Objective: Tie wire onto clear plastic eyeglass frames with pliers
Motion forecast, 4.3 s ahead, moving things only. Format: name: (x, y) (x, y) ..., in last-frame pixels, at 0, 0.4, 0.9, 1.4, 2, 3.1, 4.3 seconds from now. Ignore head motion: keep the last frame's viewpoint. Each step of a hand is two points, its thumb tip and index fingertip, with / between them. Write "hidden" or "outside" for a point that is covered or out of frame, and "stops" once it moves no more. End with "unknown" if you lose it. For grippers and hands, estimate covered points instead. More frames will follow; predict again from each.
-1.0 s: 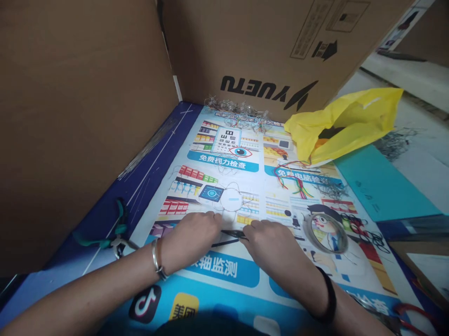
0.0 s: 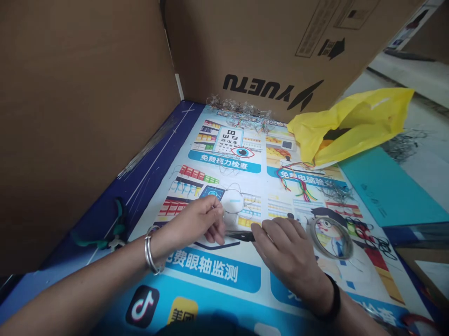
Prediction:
yellow-handled needle-nose pliers: (248, 236) (247, 238) (248, 239) (250, 240) (243, 242) (237, 244) (237, 244)
left hand: (227, 207)/(221, 217) (231, 209)/(224, 223) (231, 209)/(225, 221) (230, 219)/(229, 228) (232, 213)/(225, 224) (236, 219)/(229, 230) (234, 217)/(228, 227)
right hand: (257, 233)/(253, 228) (258, 237)/(251, 231) (257, 237)/(253, 233) (254, 239)/(257, 247) (254, 241)/(247, 234) (247, 243)/(240, 235) (246, 243)/(242, 238)

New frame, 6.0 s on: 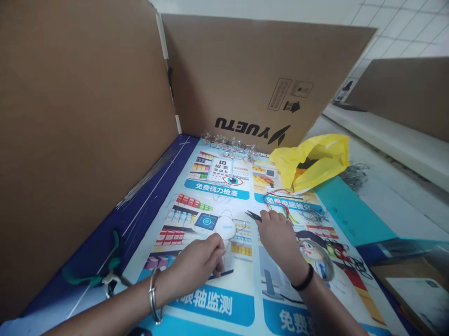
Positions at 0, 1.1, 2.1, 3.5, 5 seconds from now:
thin wire frame with clear plastic piece: (227, 238) (229, 257) (227, 265) stops
left hand: (225, 248)/(222, 260) (225, 254)/(225, 264) (219, 271)/(225, 275) (220, 267)/(224, 275) (219, 259)/(223, 264)
right hand: (260, 220)/(263, 220) (232, 265)/(233, 267) (234, 270)/(230, 279) (232, 267)/(225, 268) (232, 265)/(225, 262)

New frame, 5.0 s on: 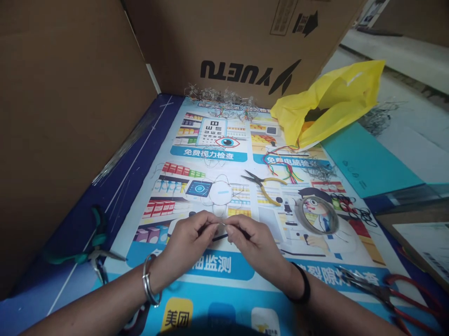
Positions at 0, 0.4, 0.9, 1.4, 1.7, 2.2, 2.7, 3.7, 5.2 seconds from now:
thin wire frame with clear plastic piece: (222, 228) (223, 228) (223, 229) (223, 231) (225, 233) (217, 186) (219, 189) (225, 195) (230, 204)
left hand: (215, 225)/(220, 229) (215, 229)/(218, 235) (218, 230)/(218, 237) (218, 237)/(217, 243) (217, 239)/(218, 247) (205, 180)/(203, 176) (208, 186)/(207, 185) (215, 185)/(212, 190) (231, 198)/(224, 201)
right hand: (228, 230)/(221, 228) (229, 230)/(226, 235) (232, 231)/(229, 237) (229, 233)/(227, 242) (231, 235)/(230, 245) (248, 188)/(245, 194) (237, 175)/(233, 180) (241, 176)/(236, 180) (242, 174)/(239, 180)

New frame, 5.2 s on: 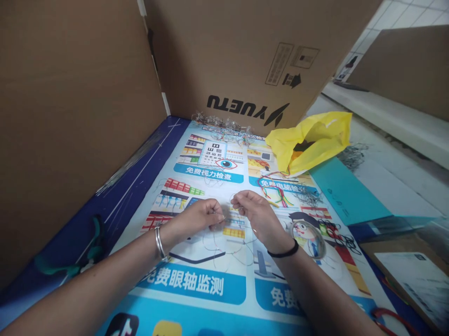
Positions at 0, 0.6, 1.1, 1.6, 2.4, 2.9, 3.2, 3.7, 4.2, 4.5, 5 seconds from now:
thin wire frame with clear plastic piece: (226, 222) (230, 231) (227, 236) (230, 236) (228, 236) (227, 240) (225, 240) (226, 240) (226, 240) (223, 236) (219, 228)
left hand: (227, 217)/(221, 219) (227, 224)/(221, 229) (226, 223)/(223, 237) (228, 236)/(224, 234) (225, 229)/(220, 244) (223, 233)/(214, 248) (223, 234)/(214, 248) (226, 236)/(218, 248) (223, 237)/(219, 247) (220, 231)/(216, 239) (214, 224)/(213, 229)
right hand: (238, 195)/(236, 200) (244, 214)/(240, 221) (232, 227)/(233, 234) (238, 218)/(238, 224) (238, 218)/(236, 224) (238, 229)/(231, 231) (237, 231)/(227, 233) (234, 227)/(229, 228) (234, 226)/(228, 227) (252, 211)/(246, 209) (256, 214)/(256, 206)

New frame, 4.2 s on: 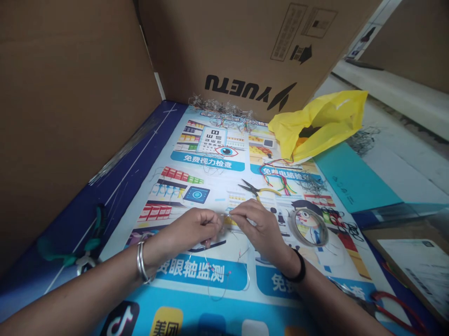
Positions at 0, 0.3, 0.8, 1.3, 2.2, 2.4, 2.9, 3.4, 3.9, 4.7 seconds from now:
yellow-handled needle-nose pliers: (257, 191) (257, 191) (257, 196) (261, 194) (239, 217) (239, 218) (240, 221) (237, 224) (239, 226) (241, 220)
thin wire frame with clear plastic piece: (227, 230) (223, 225) (219, 217) (220, 219) stops
left hand: (224, 227)/(219, 237) (221, 220)/(216, 229) (214, 214)/(213, 219) (214, 215)/(213, 220) (214, 214)/(213, 223) (216, 214)/(213, 223) (218, 215)/(210, 225) (213, 222)/(212, 230) (215, 224)/(210, 231) (217, 218)/(214, 224)
right hand: (235, 215)/(229, 216) (254, 199)/(247, 197) (258, 202)/(258, 194) (257, 199)/(259, 195) (245, 221)/(243, 215) (243, 223)/(241, 215) (244, 228)/(243, 218) (251, 225)/(242, 219) (250, 226)/(244, 222) (246, 222)/(246, 218)

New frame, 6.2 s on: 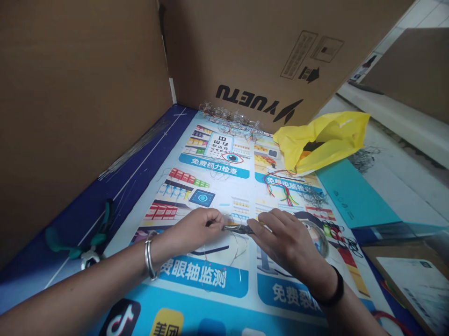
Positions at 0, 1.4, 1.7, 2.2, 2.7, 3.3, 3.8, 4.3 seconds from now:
yellow-handled needle-nose pliers: (248, 230) (253, 229) (251, 230) (260, 224) (259, 221) (262, 225) (261, 226) (263, 231)
left hand: (222, 228)/(217, 234) (224, 224)/(220, 231) (222, 226)/(219, 232) (225, 222)/(220, 230) (228, 225)/(224, 233) (225, 222)/(221, 230) (223, 226)/(222, 229) (231, 222)/(225, 227)
right hand: (255, 231)/(251, 226) (253, 232)/(253, 228) (251, 233)/(250, 227) (260, 229)/(259, 223) (259, 227)/(258, 219) (261, 227)/(260, 222) (261, 228)/(260, 224) (263, 234)/(264, 234)

